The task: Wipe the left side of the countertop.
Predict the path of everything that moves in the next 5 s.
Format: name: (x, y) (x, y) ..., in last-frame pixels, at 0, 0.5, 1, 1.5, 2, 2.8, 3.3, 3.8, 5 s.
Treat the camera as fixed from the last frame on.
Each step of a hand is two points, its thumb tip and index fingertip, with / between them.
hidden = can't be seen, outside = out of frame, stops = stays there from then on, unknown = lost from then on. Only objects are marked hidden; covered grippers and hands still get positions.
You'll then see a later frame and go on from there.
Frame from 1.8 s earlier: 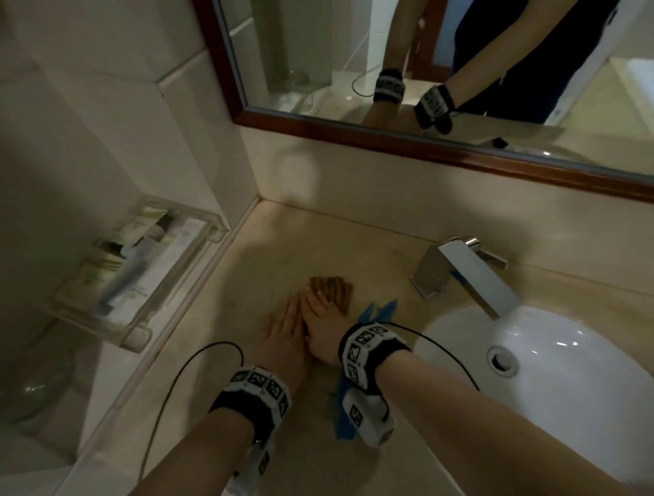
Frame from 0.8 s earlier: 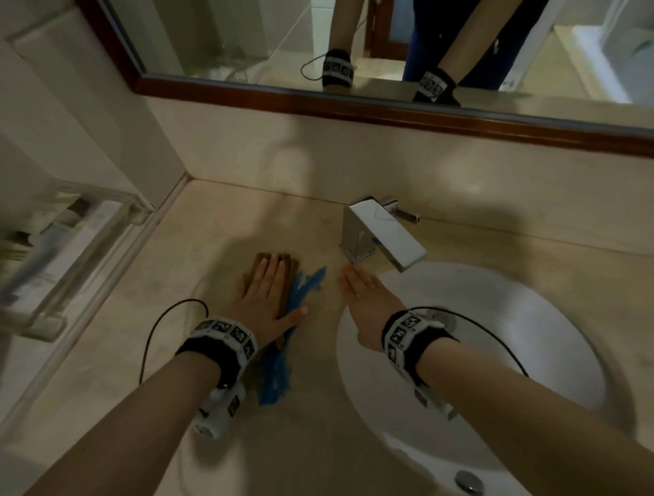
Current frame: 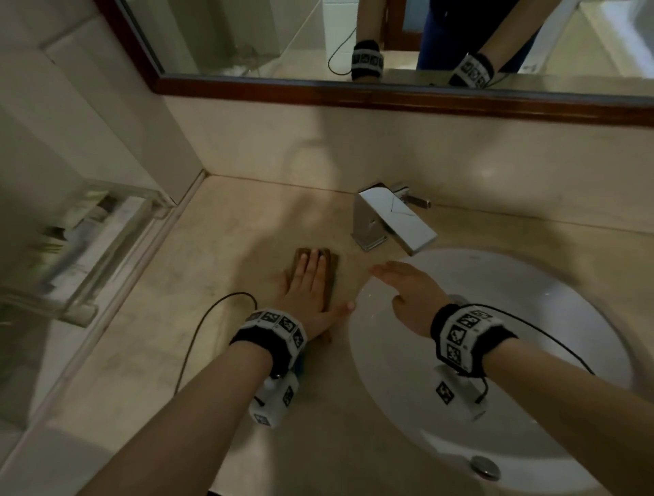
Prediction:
brown striped cloth: (315, 281) (348, 295) (388, 316) (361, 305) (332, 294) (290, 311) (245, 309) (253, 316) (343, 369)
left hand: (355, 301)/(323, 256) (370, 324)/(357, 266) (400, 326)/(388, 286) (343, 293)/(367, 294) (309, 287)/(330, 287) (279, 308)/(285, 305) (253, 321)/(264, 308) (274, 333)/(256, 292) (383, 392)/(338, 342)
right hand: (400, 293)/(372, 261) (420, 302)/(396, 294) (447, 297)/(416, 291) (420, 301)/(408, 306) (337, 298)/(335, 296) (323, 308)/(293, 295) (324, 293)/(309, 290) (329, 297)/(313, 294) (342, 324)/(338, 328)

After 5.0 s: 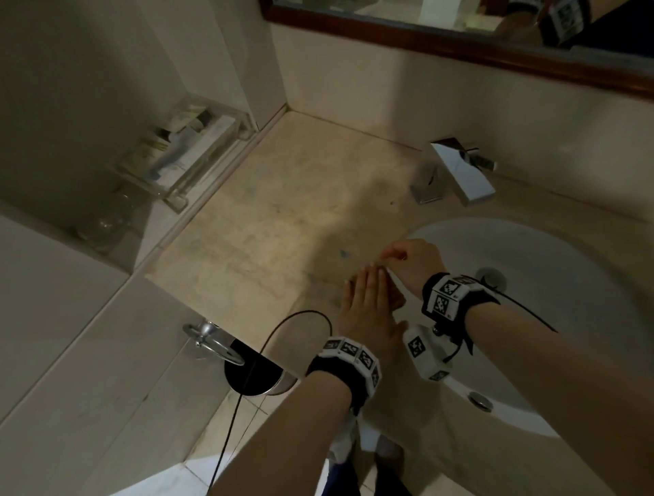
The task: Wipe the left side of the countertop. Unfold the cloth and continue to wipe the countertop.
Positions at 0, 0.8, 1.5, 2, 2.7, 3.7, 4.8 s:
brown striped cloth: (378, 290) (414, 278) (366, 283) (326, 236) (315, 167) (297, 254) (307, 229)
left hand: (409, 314)/(379, 270) (396, 303)/(400, 256) (361, 272)/(354, 266) (335, 200)/(323, 196) (257, 136)/(246, 140) (233, 304)/(241, 302) (250, 237)/(240, 239)
right hand: (386, 255)/(381, 258) (422, 258)/(432, 265) (373, 268)/(364, 259) (348, 164)/(338, 164) (394, 37)/(383, 39) (381, 300)/(371, 307) (367, 248)/(381, 250)

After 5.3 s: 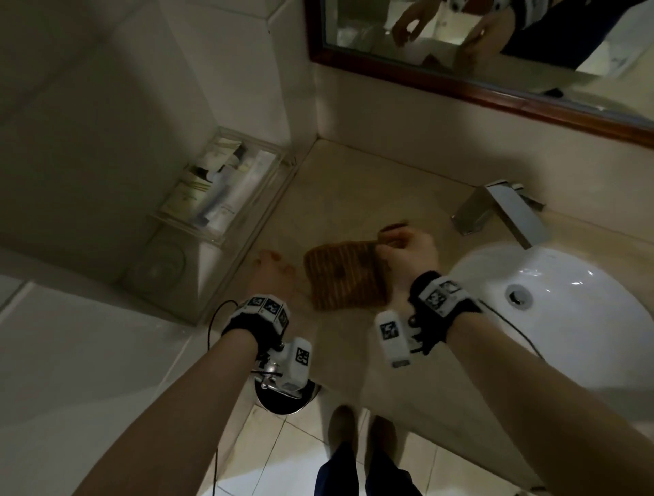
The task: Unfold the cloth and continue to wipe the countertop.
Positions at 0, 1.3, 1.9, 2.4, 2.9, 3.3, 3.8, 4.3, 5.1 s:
brown striped cloth: (347, 274) (381, 327) (394, 279) (398, 296) (403, 263) (417, 254) (409, 263) (385, 256) (317, 284)
left hand: (287, 267)/(276, 258) (400, 346)/(390, 305) (422, 300)/(416, 265) (425, 316)/(422, 279) (425, 287)/(429, 254) (435, 281)/(445, 251) (430, 290)/(435, 256) (414, 291)/(415, 254) (343, 306)/(336, 272)
right hand: (377, 245)/(379, 239) (432, 348)/(442, 311) (437, 360)/(450, 321) (439, 362)/(456, 322) (428, 311)/(438, 286) (463, 277)/(449, 279) (465, 269)/(456, 273) (405, 245)/(411, 223) (412, 276)/(425, 246)

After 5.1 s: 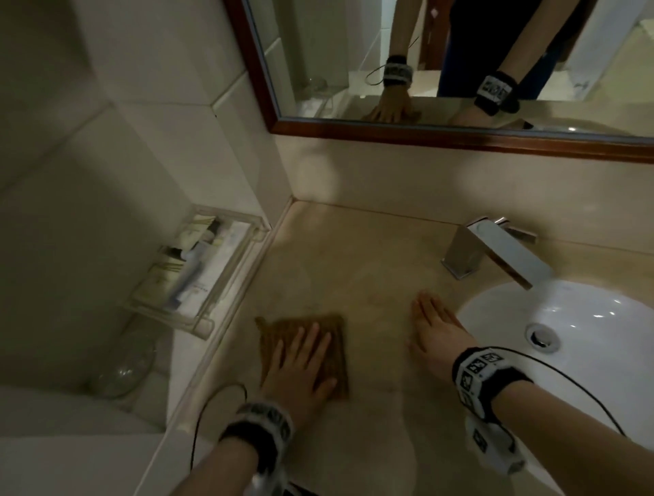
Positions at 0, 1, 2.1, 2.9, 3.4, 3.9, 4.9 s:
brown striped cloth: (302, 358) (278, 398) outside (442, 455) (416, 400) (425, 331) (399, 293)
left hand: (334, 381)/(324, 340) (307, 423)/(299, 383) outside/(427, 474) (497, 483)/(472, 422) (457, 452)/(454, 394) (420, 356)/(412, 309) (357, 333)/(352, 289)
right hand: (408, 335)/(416, 297) (415, 377)/(413, 337) (496, 455)/(493, 434) (514, 436)/(507, 453) (421, 392)/(426, 353) (398, 342)/(414, 309) (370, 317)/(375, 281)

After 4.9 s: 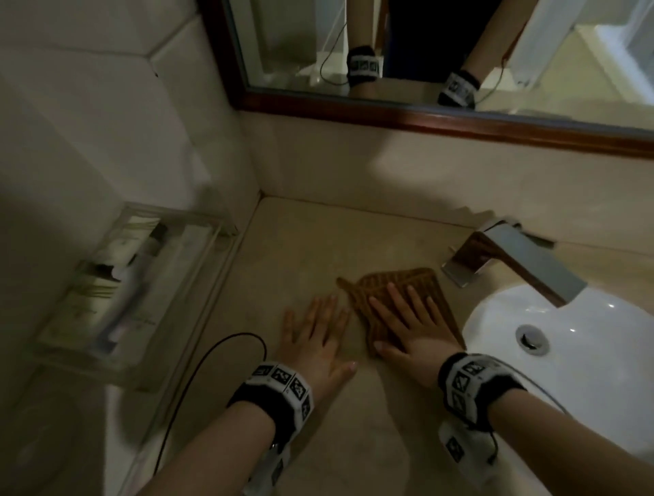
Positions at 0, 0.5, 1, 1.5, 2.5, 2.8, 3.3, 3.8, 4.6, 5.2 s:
brown striped cloth: (406, 312) (391, 281) (370, 265) (367, 249) (327, 252) (288, 223) (321, 279) (351, 347) (334, 494) (256, 388)
left hand: (355, 362)/(346, 307) (319, 350)/(308, 297) (286, 348)/(268, 300) (289, 348)/(269, 299) (290, 347)/(267, 299) (291, 345)/(265, 296) (290, 347)/(267, 298) (297, 374)/(281, 329) (230, 465)/(204, 408) (204, 455)/(195, 401)
right hand: (374, 344)/(374, 297) (361, 308)/(361, 269) (338, 287)/(345, 253) (332, 268)/(345, 238) (306, 266)/(303, 238) (259, 240)/(261, 215) (293, 294)/(294, 263) (319, 364)/(320, 326) outside/(298, 473) (219, 410)/(225, 365)

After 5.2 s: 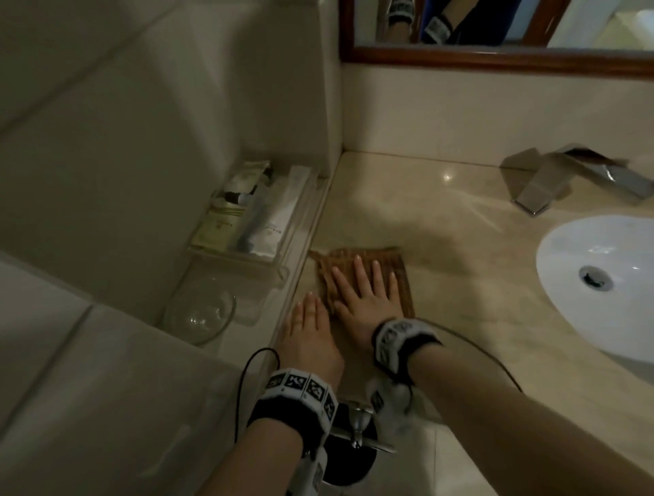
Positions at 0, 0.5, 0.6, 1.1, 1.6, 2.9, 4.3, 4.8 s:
brown striped cloth: (364, 284) (362, 288) (356, 256) (418, 301) (522, 355) outside outside (638, 195)
left hand: (328, 329)/(316, 291) (325, 325)/(320, 294) (326, 325)/(319, 291) (322, 325)/(318, 294) (357, 341)/(345, 296) outside/(605, 365) (566, 269)/(552, 219) (583, 272)/(558, 217)
right hand: (336, 299)/(336, 267) (334, 302)/(333, 269) (326, 272)/(328, 244) (387, 314)/(388, 281) (481, 360)/(486, 321) outside outside (622, 199)/(607, 188)

